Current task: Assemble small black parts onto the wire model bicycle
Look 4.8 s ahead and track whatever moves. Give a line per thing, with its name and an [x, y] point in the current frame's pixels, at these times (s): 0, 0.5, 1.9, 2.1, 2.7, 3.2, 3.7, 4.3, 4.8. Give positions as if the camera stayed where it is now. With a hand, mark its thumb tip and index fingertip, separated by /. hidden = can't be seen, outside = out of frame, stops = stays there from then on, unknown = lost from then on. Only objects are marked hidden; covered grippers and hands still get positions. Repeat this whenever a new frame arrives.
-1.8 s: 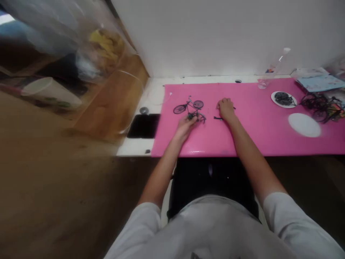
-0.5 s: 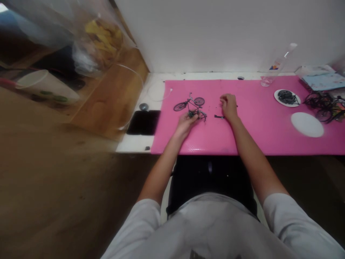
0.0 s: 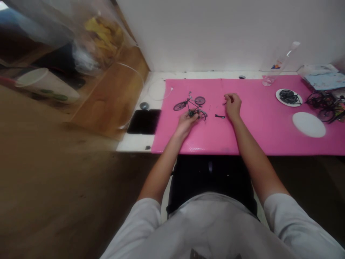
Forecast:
black wire model bicycle: [191, 107] [190, 107] [198, 94] stops
left hand: [198, 114]/[196, 109] [196, 113]/[193, 109] [205, 101]/[202, 96] [205, 101]/[202, 96] [205, 99]/[201, 96] [206, 100]/[203, 98] stops
right hand: [227, 97]/[224, 97] [220, 100]/[219, 101] [213, 107]/[210, 107] [212, 107]/[210, 106] [214, 104]/[213, 104] [213, 104]/[212, 104] [212, 100]/[212, 100] [209, 102]/[212, 102] [209, 102]/[211, 103]

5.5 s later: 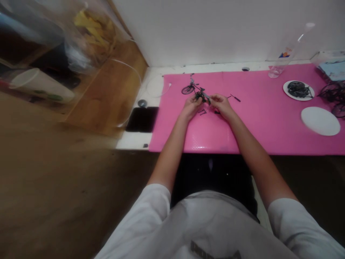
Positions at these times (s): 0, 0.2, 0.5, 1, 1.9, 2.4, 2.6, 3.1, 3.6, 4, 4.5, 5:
black wire model bicycle: [197, 91] [197, 92] [198, 91] [199, 90] [203, 90] [204, 89] [204, 88] [206, 87] [207, 86] [205, 87] stops
left hand: [204, 97]/[203, 94] [205, 97]/[203, 93] [205, 97]/[204, 94] [205, 96]/[202, 93] [201, 90]/[204, 95] [207, 97]/[206, 96] [208, 97]/[207, 95] [207, 99]/[207, 95] stops
right hand: [207, 100]/[209, 99] [206, 100]/[208, 99] [205, 101]/[206, 99] [204, 102]/[205, 99] [206, 100]/[205, 98] [206, 100]/[207, 99] [206, 98]/[209, 98] [206, 98]/[213, 90] [207, 100]/[212, 94] [207, 100]/[211, 94] [210, 94]/[210, 94] [208, 95]/[212, 94]

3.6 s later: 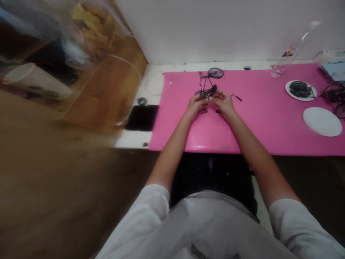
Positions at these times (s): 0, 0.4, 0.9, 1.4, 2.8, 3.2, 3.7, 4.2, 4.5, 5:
black wire model bicycle: [208, 85] [207, 85] [206, 86] [206, 87] [206, 88] [205, 88] [199, 84] stops
right hand: [208, 99]/[214, 93] [208, 99]/[212, 93] [212, 93]/[211, 93] [209, 94]/[213, 93] [210, 93]/[213, 92] [211, 92]/[213, 92] [214, 90]/[215, 92] [212, 104]/[210, 100] [213, 103]/[214, 101] [213, 103]/[213, 103]

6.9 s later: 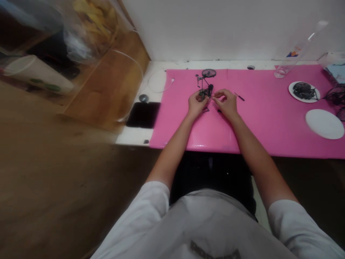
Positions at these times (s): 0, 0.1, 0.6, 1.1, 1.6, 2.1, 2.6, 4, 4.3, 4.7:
right hand: [213, 98]/[213, 95] [213, 98]/[213, 96] [211, 94]/[211, 93] [209, 97]/[212, 95] [213, 97]/[214, 99] stops

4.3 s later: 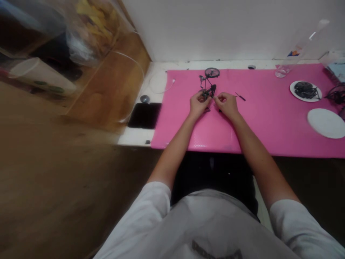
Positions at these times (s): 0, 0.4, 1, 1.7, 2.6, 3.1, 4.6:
right hand: [214, 97]/[216, 102] [211, 95]/[215, 101] [214, 94]/[219, 105] [213, 93]/[215, 101] [213, 95]/[215, 105] [214, 91]/[214, 107] [218, 90]/[217, 92]

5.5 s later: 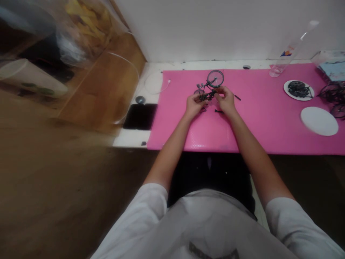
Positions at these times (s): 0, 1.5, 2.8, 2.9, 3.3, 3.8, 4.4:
right hand: [212, 91]/[214, 89] [213, 92]/[214, 89] [216, 89]/[214, 96] [215, 89]/[215, 96] [208, 92]/[213, 96] [209, 94]/[213, 95] [211, 91]/[213, 93]

